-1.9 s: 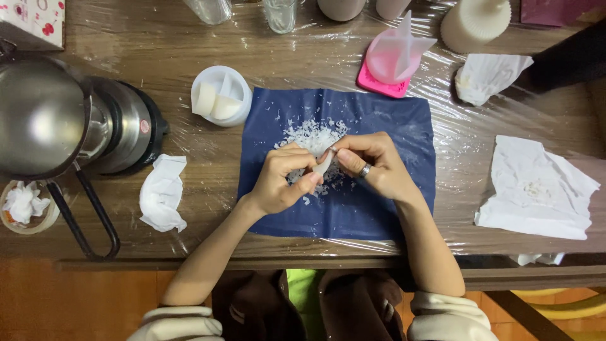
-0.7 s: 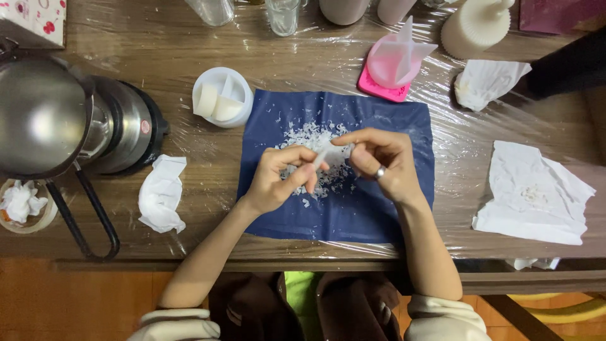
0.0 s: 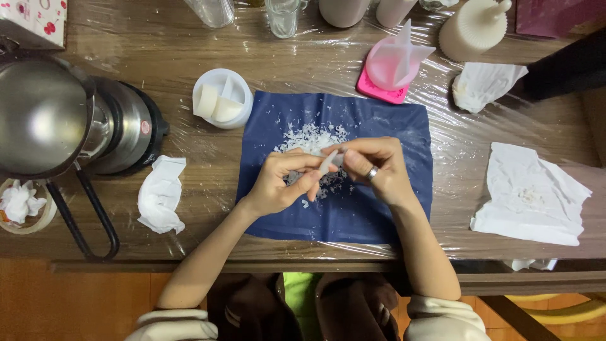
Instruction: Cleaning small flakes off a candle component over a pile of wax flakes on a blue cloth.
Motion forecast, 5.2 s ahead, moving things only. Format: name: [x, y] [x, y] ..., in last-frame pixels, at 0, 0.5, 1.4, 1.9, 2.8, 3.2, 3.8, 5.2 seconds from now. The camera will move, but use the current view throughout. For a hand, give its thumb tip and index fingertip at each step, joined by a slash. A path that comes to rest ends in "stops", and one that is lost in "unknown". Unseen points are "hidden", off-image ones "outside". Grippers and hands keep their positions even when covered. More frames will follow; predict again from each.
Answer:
thin metal scraping tool: [342, 153] hidden hidden hidden hidden [363, 157] hidden hidden
left hand: [323, 170]/[336, 170] [319, 168]/[332, 167] [317, 166]/[323, 172] [322, 175]/[329, 170] [323, 174]/[321, 170] [319, 175]/[318, 166] [319, 166]/[321, 164] [311, 159]/[312, 157]
right hand: [344, 154]/[327, 154] [321, 171]/[310, 156] [318, 171]/[318, 166] [342, 150]/[326, 151] [324, 181]/[319, 169] [359, 159]/[351, 160] [328, 168]/[322, 162] [320, 166]/[310, 144]

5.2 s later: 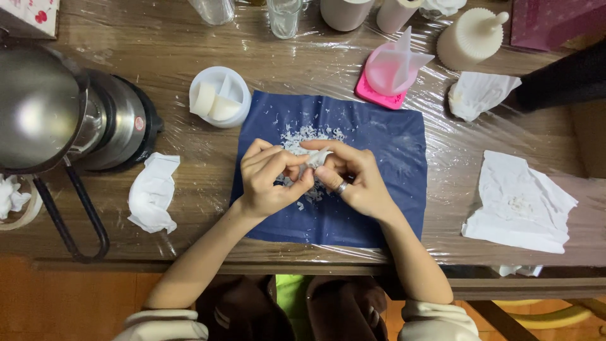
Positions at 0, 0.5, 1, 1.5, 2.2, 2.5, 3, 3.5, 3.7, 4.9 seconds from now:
left hand: [308, 161]/[310, 159] [308, 163]/[309, 163] [310, 165]/[309, 163] [308, 166]/[308, 164] [307, 167]/[309, 165] [308, 164]/[313, 163] [311, 166]/[312, 166] [316, 170]/[314, 168] [315, 172]/[313, 169] [311, 169]/[309, 170]
right hand: [318, 169]/[307, 146] [345, 149]/[333, 137] [322, 161]/[310, 152] [323, 169]/[313, 143] [329, 165]/[321, 145] [326, 171]/[316, 158] [353, 149]/[341, 144] [331, 163]/[318, 154] [352, 153]/[337, 150] [322, 171]/[311, 159]

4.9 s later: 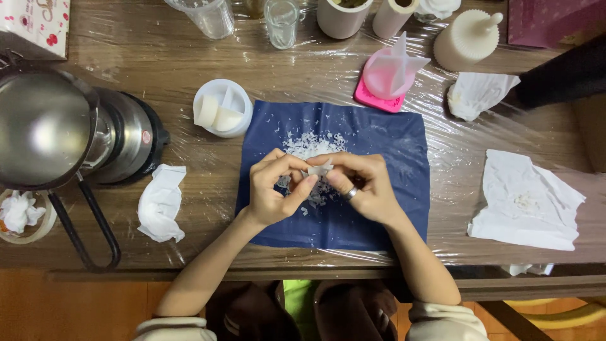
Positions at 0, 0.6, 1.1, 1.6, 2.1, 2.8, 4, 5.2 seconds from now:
left hand: [314, 173]/[312, 175] [311, 169]/[309, 165] [315, 174]/[315, 170] [315, 174]/[308, 172] [315, 175]/[308, 174] [311, 173]/[306, 168] [315, 174]/[323, 178] [324, 187]/[325, 168]
right hand: [324, 175]/[312, 163] [318, 176]/[309, 159] [328, 165]/[314, 166] [321, 178]/[312, 166] [329, 175]/[319, 154] [322, 179]/[313, 162] [313, 182]/[301, 165] [322, 172]/[315, 169]

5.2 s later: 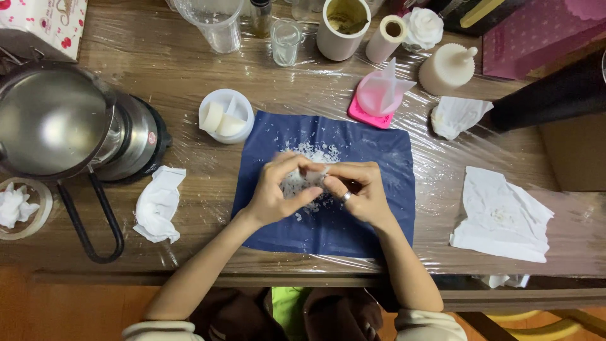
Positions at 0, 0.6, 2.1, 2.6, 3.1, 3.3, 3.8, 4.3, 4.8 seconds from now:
thin metal scraping tool: hidden hidden [350, 191] [346, 183] [342, 176] hidden hidden hidden hidden
left hand: [321, 190]/[322, 173] [309, 172]/[316, 176] [313, 174]/[320, 171] [316, 178]/[313, 165] [317, 182]/[320, 175] [313, 177]/[309, 167] [316, 181]/[311, 179] [311, 175]/[312, 169] [312, 175]/[315, 170]
right hand: [319, 177]/[312, 174] [320, 181]/[308, 161] [345, 167]/[333, 161] [323, 183]/[314, 173] [341, 176]/[329, 174] [329, 183]/[322, 153] [358, 160]/[348, 155] [322, 179]/[313, 166] [339, 168]/[328, 151]

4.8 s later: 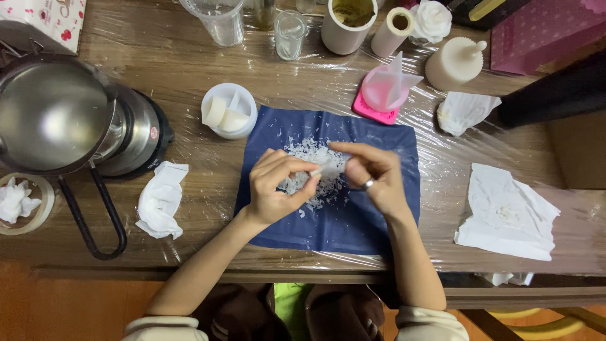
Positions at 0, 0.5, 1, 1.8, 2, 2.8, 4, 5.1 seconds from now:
right hand: [344, 164]/[333, 148] [331, 176]/[321, 169] [322, 183]/[311, 162] [334, 174]/[325, 154] [323, 180]/[312, 162] [329, 180]/[318, 164] [325, 180]/[318, 168] [323, 184]/[313, 171]

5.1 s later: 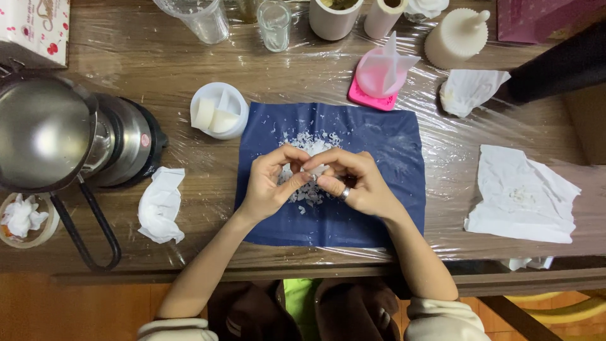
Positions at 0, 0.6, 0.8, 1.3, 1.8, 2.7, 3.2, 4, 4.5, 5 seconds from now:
thin metal scraping tool: hidden [352, 168] [350, 172] [348, 182] hidden hidden hidden hidden hidden hidden
left hand: [313, 172]/[310, 164] [318, 181]/[317, 169] [318, 178]/[316, 162] [320, 185]/[323, 175] [319, 175]/[321, 178] [314, 166]/[318, 175] [315, 173]/[317, 175] [324, 187]/[317, 182] stops
right hand: [318, 180]/[307, 168] [348, 155]/[332, 153] [320, 182]/[308, 160] [348, 155]/[335, 153] [321, 172]/[308, 165] [323, 172]/[313, 161] [329, 172]/[319, 149] [349, 151]/[336, 148] [318, 186]/[307, 167] [325, 174]/[312, 175]

